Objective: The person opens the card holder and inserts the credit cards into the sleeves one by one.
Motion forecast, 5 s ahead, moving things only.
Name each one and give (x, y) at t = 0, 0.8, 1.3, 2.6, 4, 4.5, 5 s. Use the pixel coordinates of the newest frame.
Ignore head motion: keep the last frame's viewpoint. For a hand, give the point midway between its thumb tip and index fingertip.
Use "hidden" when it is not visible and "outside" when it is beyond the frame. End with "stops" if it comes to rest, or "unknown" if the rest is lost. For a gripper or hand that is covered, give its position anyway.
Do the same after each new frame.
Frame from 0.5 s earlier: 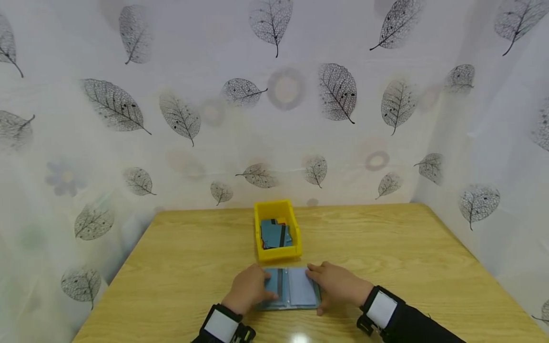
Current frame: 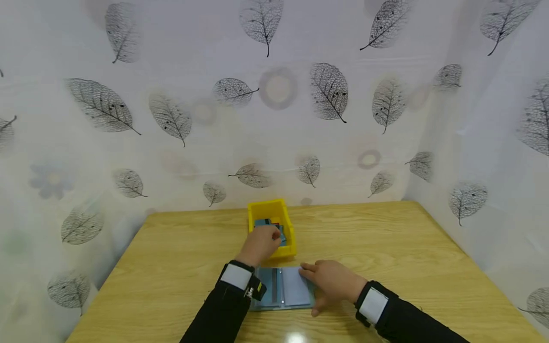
teal credit card: hidden hidden hidden (282, 248) (278, 285) (286, 284) (294, 285)
left hand: (281, 240) (277, 239) (277, 236) (280, 238) (272, 280) (280, 282) (287, 283)

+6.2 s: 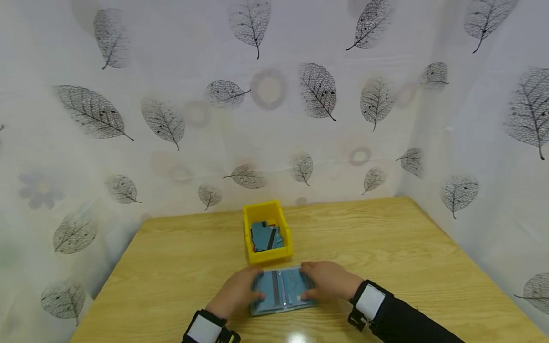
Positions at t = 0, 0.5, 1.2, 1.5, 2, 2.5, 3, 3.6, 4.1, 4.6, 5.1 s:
teal credit card: (295, 286) (295, 286) (295, 287) (292, 286) (278, 283) hidden hidden hidden hidden hidden hidden
right hand: (299, 286) (298, 283) (295, 273) (289, 270) (274, 273) (270, 284) (275, 293) (301, 294) (285, 299) (278, 297) (265, 252)

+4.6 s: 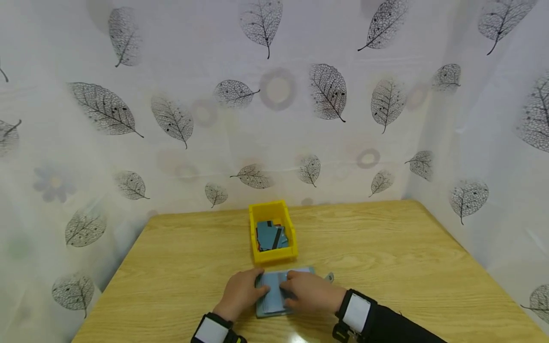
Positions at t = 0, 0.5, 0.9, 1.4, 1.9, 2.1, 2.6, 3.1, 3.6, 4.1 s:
teal credit card: hidden hidden hidden hidden hidden hidden hidden (265, 241) (270, 239) (287, 245)
right hand: (282, 298) (270, 252) (269, 244) (265, 249) (264, 249) (265, 247) (265, 241) (263, 241) (271, 232) (293, 238)

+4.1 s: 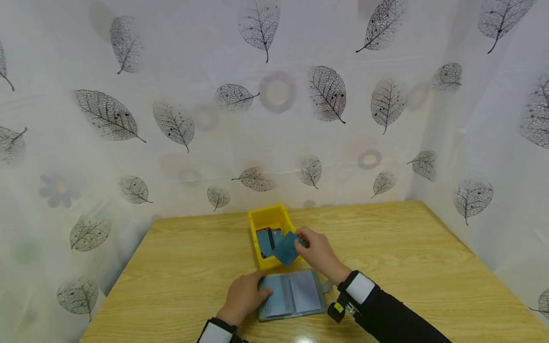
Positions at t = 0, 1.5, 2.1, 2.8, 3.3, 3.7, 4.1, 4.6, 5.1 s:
teal credit card: (288, 248) (289, 292) (285, 292) (282, 294) (278, 294) stops
right hand: (294, 240) (287, 279) (282, 280) (289, 282) (279, 289) (273, 291) (273, 288) (273, 290) (271, 293)

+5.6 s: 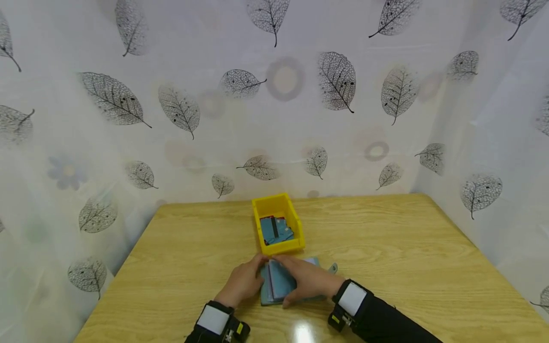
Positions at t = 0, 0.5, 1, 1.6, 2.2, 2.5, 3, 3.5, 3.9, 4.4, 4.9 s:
teal credit card: hidden hidden hidden hidden hidden hidden (269, 234) (277, 229) (286, 261) (280, 270) (287, 277)
left hand: (266, 271) (266, 270) (270, 272) (270, 272) (270, 273) (270, 273) (269, 272) (271, 269) (281, 255) (277, 267) (281, 276)
right hand: (276, 279) (276, 280) (272, 265) (268, 233) (266, 237) (266, 238) (271, 233) (281, 227) (286, 251) (301, 275) (306, 281)

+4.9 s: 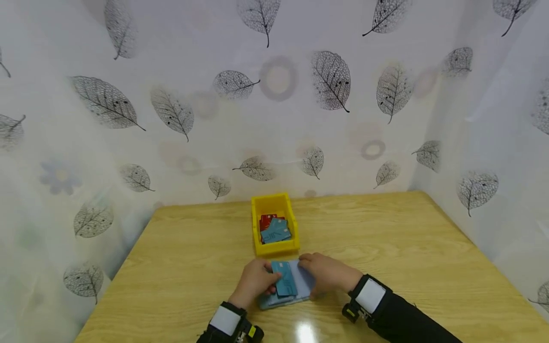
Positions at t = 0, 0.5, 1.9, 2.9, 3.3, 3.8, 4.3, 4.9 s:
teal credit card: (284, 278) (290, 277) (304, 275) (299, 278) (278, 281) hidden hidden hidden
left hand: (278, 277) (284, 274) (307, 277) (277, 283) (275, 277) (265, 267) (273, 277) (274, 277)
right hand: (303, 283) (302, 282) (301, 277) (294, 277) (278, 269) (272, 283) (273, 281) (268, 261)

